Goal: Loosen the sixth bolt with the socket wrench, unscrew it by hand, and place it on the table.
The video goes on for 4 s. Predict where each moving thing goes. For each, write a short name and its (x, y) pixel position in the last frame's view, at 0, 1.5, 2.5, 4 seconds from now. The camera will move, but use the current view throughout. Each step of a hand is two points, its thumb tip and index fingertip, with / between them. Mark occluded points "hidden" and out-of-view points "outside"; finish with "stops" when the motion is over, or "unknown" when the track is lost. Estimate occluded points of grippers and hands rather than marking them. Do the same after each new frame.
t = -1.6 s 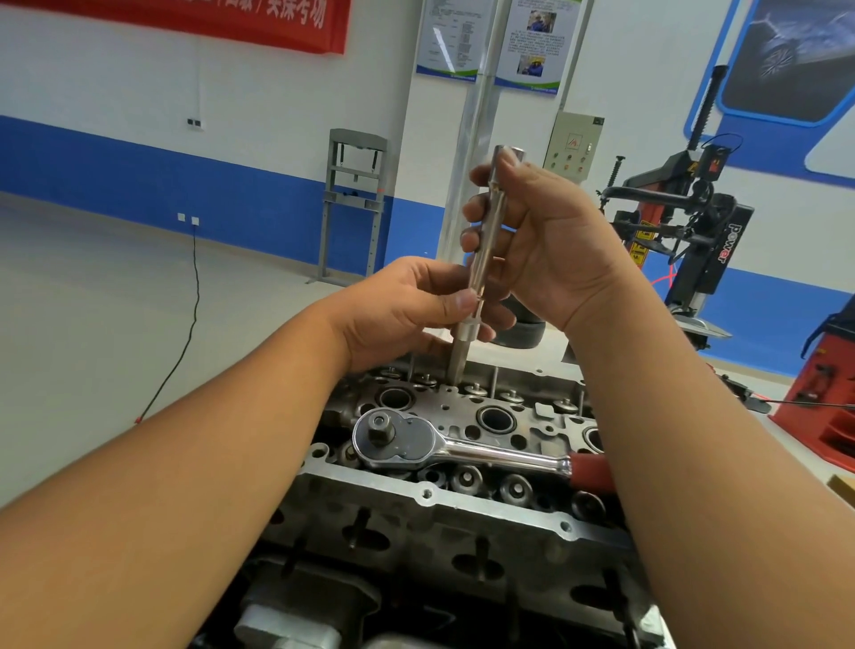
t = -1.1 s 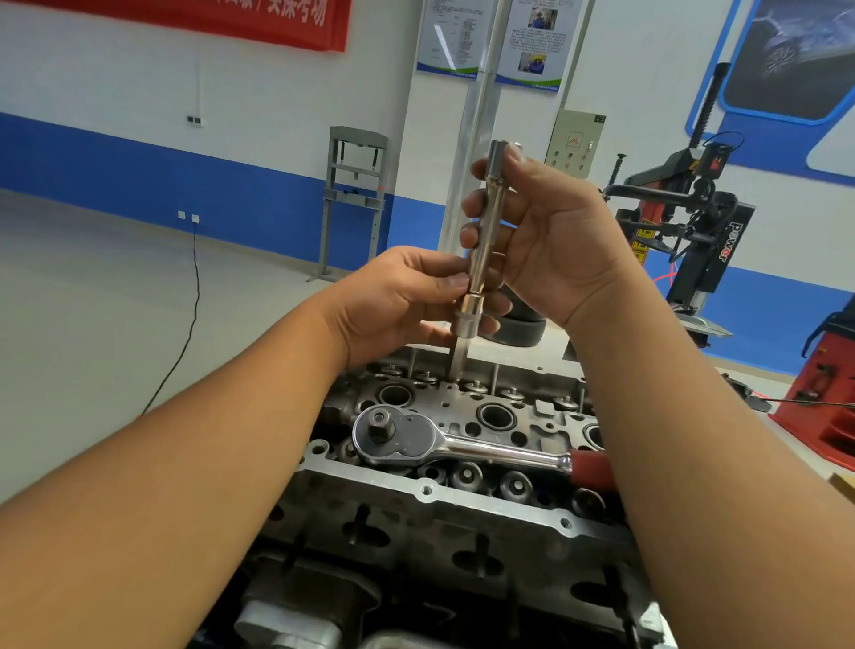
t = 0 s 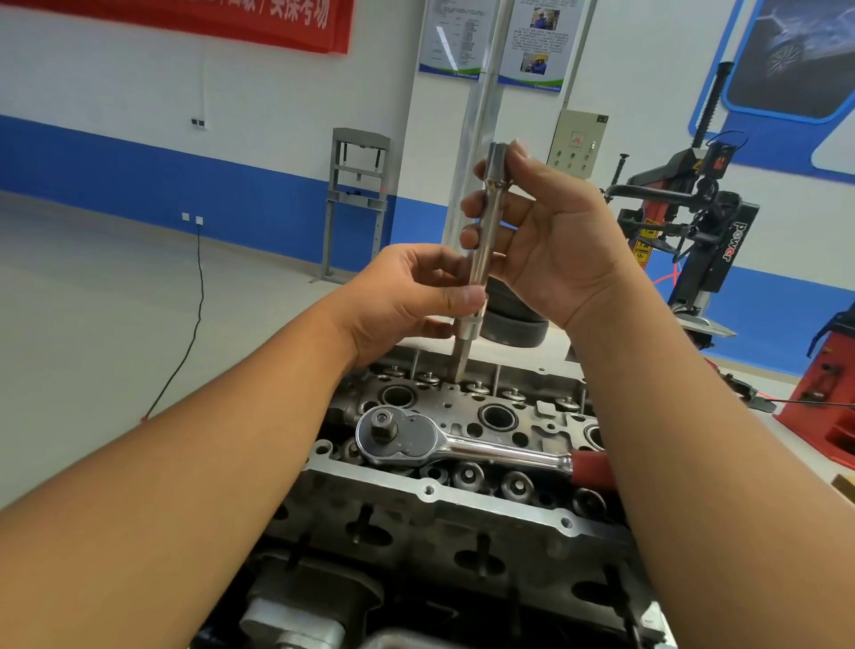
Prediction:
left hand: (477, 297)/(479, 282) (475, 275)/(501, 290) (481, 284)/(493, 283) (480, 276)/(497, 278)
right hand: (501, 155)/(473, 183) (501, 158)/(476, 182) (496, 160)/(471, 187) (522, 139)/(471, 174)

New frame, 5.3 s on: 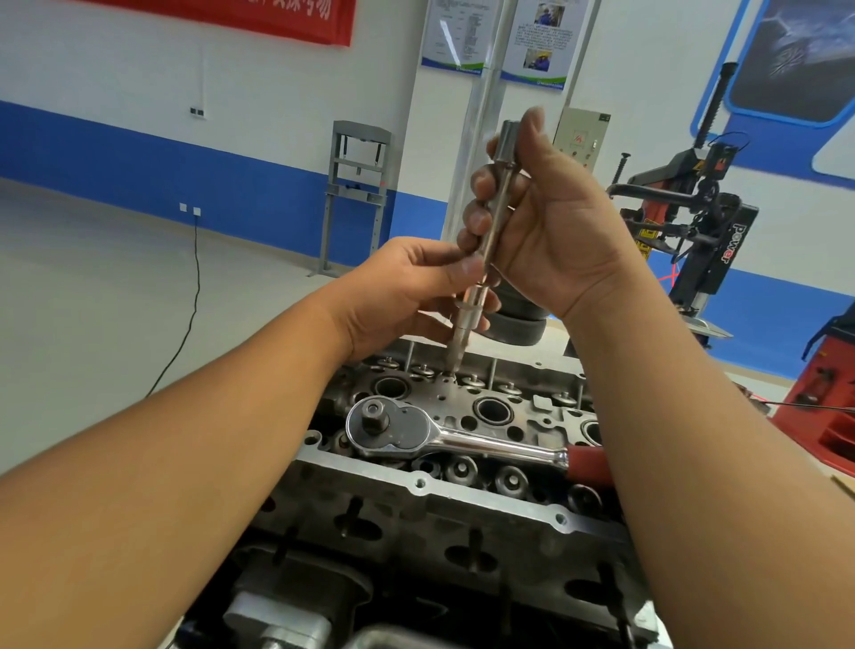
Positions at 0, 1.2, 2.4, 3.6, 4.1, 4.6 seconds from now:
left hand: (483, 271)/(496, 281) (481, 281)/(499, 296) (490, 288)/(481, 287) (478, 264)/(499, 283) stops

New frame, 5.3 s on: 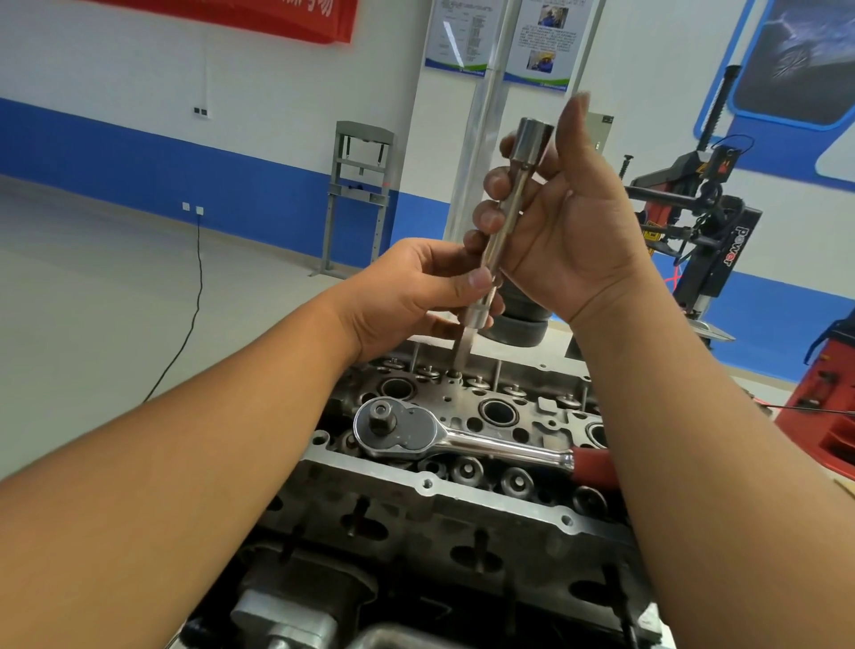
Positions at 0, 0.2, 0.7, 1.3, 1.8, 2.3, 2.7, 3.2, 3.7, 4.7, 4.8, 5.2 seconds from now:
left hand: (489, 281)/(501, 283) (490, 272)/(502, 284) (492, 283)/(494, 283) (483, 269)/(499, 277) (486, 278)/(499, 276) (483, 288)/(492, 270) (487, 270)/(485, 267) (487, 280)/(493, 273) (484, 274)/(492, 279) (479, 270)/(501, 274) (475, 278)/(505, 275) (482, 288)/(489, 268)
right hand: (554, 115)/(497, 160) (534, 120)/(492, 160) (523, 130)/(494, 161) (529, 128)/(494, 160) (533, 127)/(502, 163) (530, 117)/(508, 161) (524, 132)/(479, 157) (514, 142)/(498, 158) (509, 148)/(486, 155) (511, 147)/(488, 154) (512, 147)/(490, 154) (515, 141)/(489, 153)

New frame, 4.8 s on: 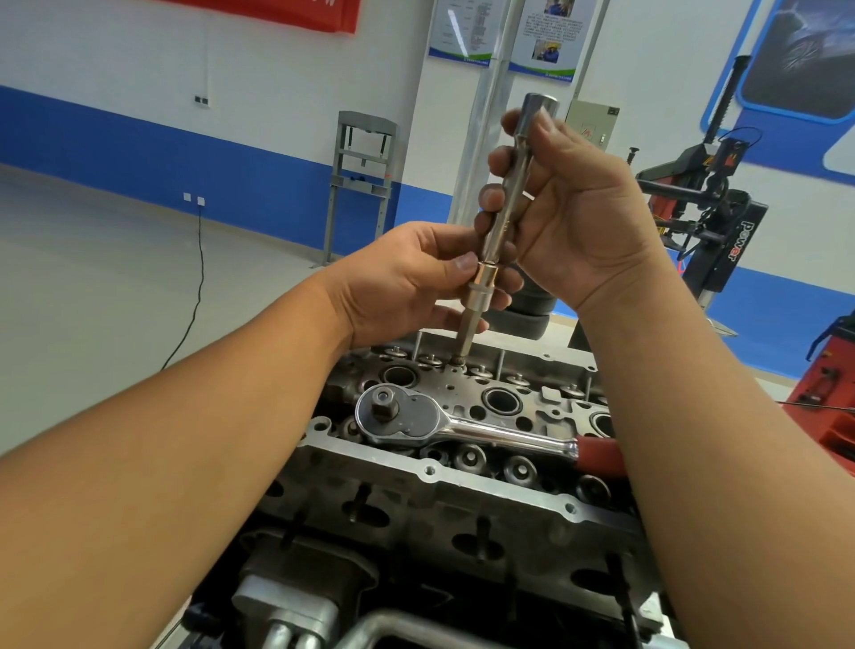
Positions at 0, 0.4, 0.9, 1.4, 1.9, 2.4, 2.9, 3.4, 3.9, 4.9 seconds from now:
left hand: (480, 265)/(510, 261) (486, 275)/(494, 255) (487, 281)/(496, 256) (486, 285)/(498, 260) (486, 278)/(495, 256) (482, 275)/(492, 258) (481, 275)/(512, 280) (479, 249)/(500, 259) (487, 265)/(505, 267) (488, 264)/(503, 266)
right hand: (520, 129)/(496, 136) (523, 122)/(495, 135) (524, 119)/(496, 134) (525, 120)/(494, 136) (531, 115)/(494, 139) (546, 107)/(494, 138) (538, 108)/(491, 140) stops

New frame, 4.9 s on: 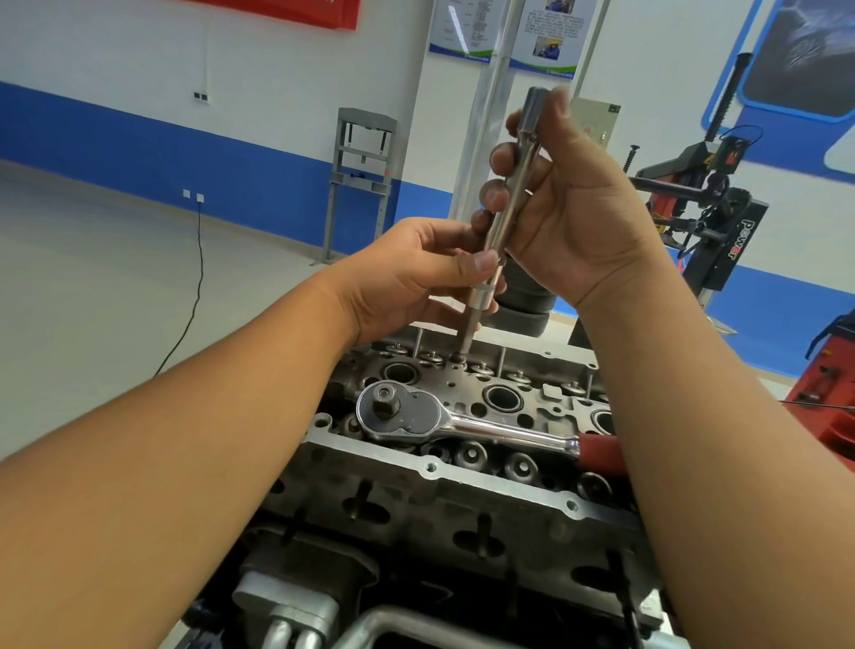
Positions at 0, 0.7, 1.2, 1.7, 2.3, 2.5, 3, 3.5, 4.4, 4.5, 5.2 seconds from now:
right hand: (538, 107)/(504, 141) (536, 108)/(502, 141) (551, 100)/(515, 147) (548, 99)/(517, 142) (549, 101)/(503, 141) (553, 98)/(490, 135) (548, 104)/(489, 139) (545, 104)/(487, 133) (536, 109)/(496, 143) (539, 108)/(490, 139) (544, 103)/(492, 136)

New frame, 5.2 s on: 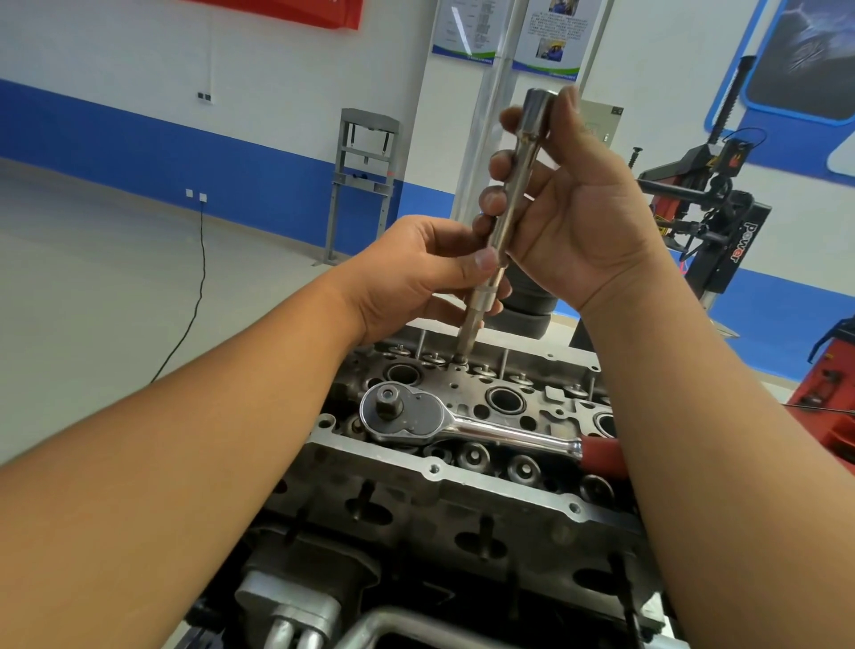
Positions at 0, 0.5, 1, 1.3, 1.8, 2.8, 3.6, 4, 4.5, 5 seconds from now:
steel extension bar with bit socket: (502, 225) (499, 225) (497, 224) (502, 225) (502, 225) (502, 226) (507, 225) (518, 209) (500, 224) (515, 194)
left hand: (494, 265)/(503, 268) (501, 271)/(502, 270) (500, 269)/(504, 271) (493, 259)/(510, 275) (494, 256)/(509, 273) (501, 285)/(510, 299) (507, 295)/(504, 297) (511, 284)/(513, 278) (477, 370)/(482, 346) (492, 353)/(488, 339)
right hand: (549, 106)/(496, 139) (546, 105)/(496, 141) (538, 111)/(487, 140) (534, 115)/(503, 145) (537, 114)/(495, 141) (542, 108)/(498, 143) (540, 108)/(483, 131) (566, 92)/(494, 97) (531, 96)/(474, 126) (539, 54)/(496, 83)

